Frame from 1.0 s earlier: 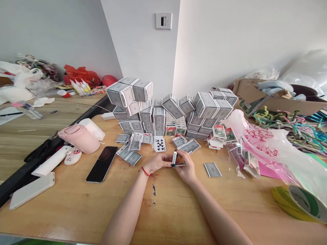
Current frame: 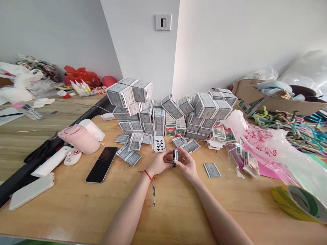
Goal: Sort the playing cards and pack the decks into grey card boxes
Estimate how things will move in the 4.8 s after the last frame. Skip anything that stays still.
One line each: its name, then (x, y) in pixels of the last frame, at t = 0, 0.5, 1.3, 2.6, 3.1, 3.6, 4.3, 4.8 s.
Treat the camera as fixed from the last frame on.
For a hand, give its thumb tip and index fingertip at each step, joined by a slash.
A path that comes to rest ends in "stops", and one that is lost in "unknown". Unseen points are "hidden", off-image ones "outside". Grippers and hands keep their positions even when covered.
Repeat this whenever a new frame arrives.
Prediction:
left hand: (175, 166)/(175, 153) (174, 164)/(174, 152) (172, 163)/(174, 151) (168, 159)/(171, 150) stops
right hand: (176, 163)/(179, 148) (177, 159)/(177, 148) (178, 158)/(174, 152) (177, 158)/(175, 157) (178, 158)/(175, 157) (178, 157)/(175, 159) (177, 160)/(175, 154) (177, 160)/(174, 156)

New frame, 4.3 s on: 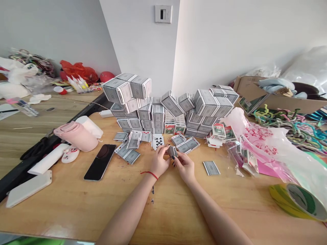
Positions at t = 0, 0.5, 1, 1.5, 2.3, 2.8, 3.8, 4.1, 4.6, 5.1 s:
folded grey-backed playing cards: (172, 152) (172, 152) (175, 158) (173, 162) (173, 160) (171, 157) (170, 156) (171, 157) stops
black clubs playing cards: (158, 141) (158, 141) (158, 141) (158, 141) (158, 141) (158, 141) (159, 143) (161, 144) (160, 147) (165, 157)
left hand: (169, 158)/(171, 148) (169, 157)/(171, 147) (173, 159)/(175, 151) (174, 154)/(170, 164) (169, 152)/(167, 161) (162, 150)/(164, 145) (156, 153)/(162, 148) (158, 154)/(163, 148) (156, 155)/(161, 152) (159, 164)/(163, 158)
right hand: (176, 158)/(174, 152) (176, 158)/(173, 154) (180, 156)/(178, 157) (178, 156)/(175, 164) (179, 154)/(177, 163) (177, 156)/(178, 151) (175, 159)/(173, 159) (176, 160)/(174, 159) (177, 166)/(174, 167) (178, 165)/(177, 168)

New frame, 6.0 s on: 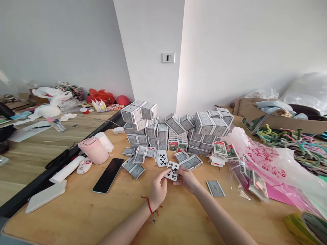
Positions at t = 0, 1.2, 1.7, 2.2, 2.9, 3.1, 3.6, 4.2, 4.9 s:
black clubs playing cards: (172, 171) (172, 169) (176, 164) (171, 169) stops
left hand: (164, 179)/(171, 170) (162, 162)/(162, 158) (176, 175)/(181, 169) (166, 167)/(164, 158) (167, 168)/(167, 164) (166, 168)/(168, 164) (166, 168)/(168, 163) (167, 168)/(168, 163) (166, 169)/(169, 167)
right hand: (175, 171)/(174, 171) (175, 171)/(177, 174) (182, 168)/(180, 167) (177, 169)/(175, 173) (176, 170)/(175, 171) stops

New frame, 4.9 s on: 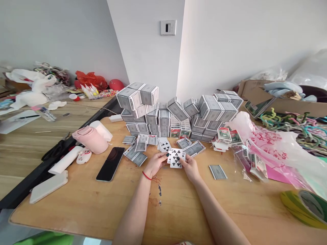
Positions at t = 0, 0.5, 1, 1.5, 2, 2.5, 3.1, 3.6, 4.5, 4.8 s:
left hand: (169, 157)/(172, 154) (171, 160)/(174, 156) (176, 161)/(176, 160) (174, 159)/(172, 164) (173, 156)/(173, 165) (171, 156)/(171, 166) (174, 158)/(173, 167) (178, 161)/(176, 170) (172, 156)/(173, 164) (171, 154)/(171, 163)
right hand: (180, 159)/(178, 155) (180, 160)/(178, 157) (180, 161)/(178, 158) (179, 161)/(178, 159) (177, 162)/(177, 163) (180, 162)/(175, 162) (179, 161)/(176, 161) (184, 157)/(181, 162) (185, 155)/(181, 157) (181, 157)/(179, 159)

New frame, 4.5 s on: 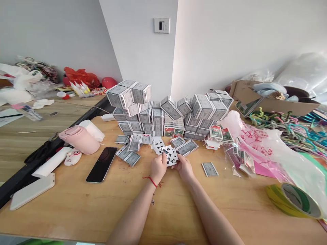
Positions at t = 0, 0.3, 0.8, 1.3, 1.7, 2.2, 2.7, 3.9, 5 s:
left hand: (165, 155)/(166, 163) (164, 153)/(164, 162) (166, 155)/(166, 164) (172, 156)/(173, 153) (172, 154)/(173, 152) (171, 153)/(170, 153) (169, 151)/(168, 152) (168, 152)/(169, 150) unknown
right hand: (178, 154)/(174, 156) (174, 156)/(172, 158) (172, 157)/(171, 161) (169, 159)/(171, 167) (169, 161)/(169, 170) (169, 158)/(167, 167) (167, 156)/(167, 165) (167, 156)/(167, 165) (172, 156)/(173, 166)

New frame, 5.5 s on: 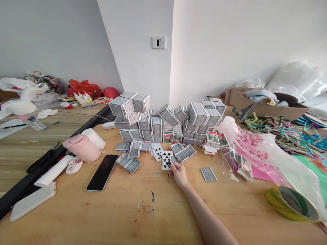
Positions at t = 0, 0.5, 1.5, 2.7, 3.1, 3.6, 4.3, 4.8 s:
black clubs playing cards: (167, 161) (169, 161) (169, 164) (169, 165) (169, 166) (169, 167) stops
right hand: (170, 162)/(172, 173) (171, 163)/(170, 166) (174, 162)/(172, 161) (173, 162)/(172, 159) (174, 163)/(172, 161) (174, 163)/(171, 161) (174, 165)/(172, 165) (173, 163)/(173, 168)

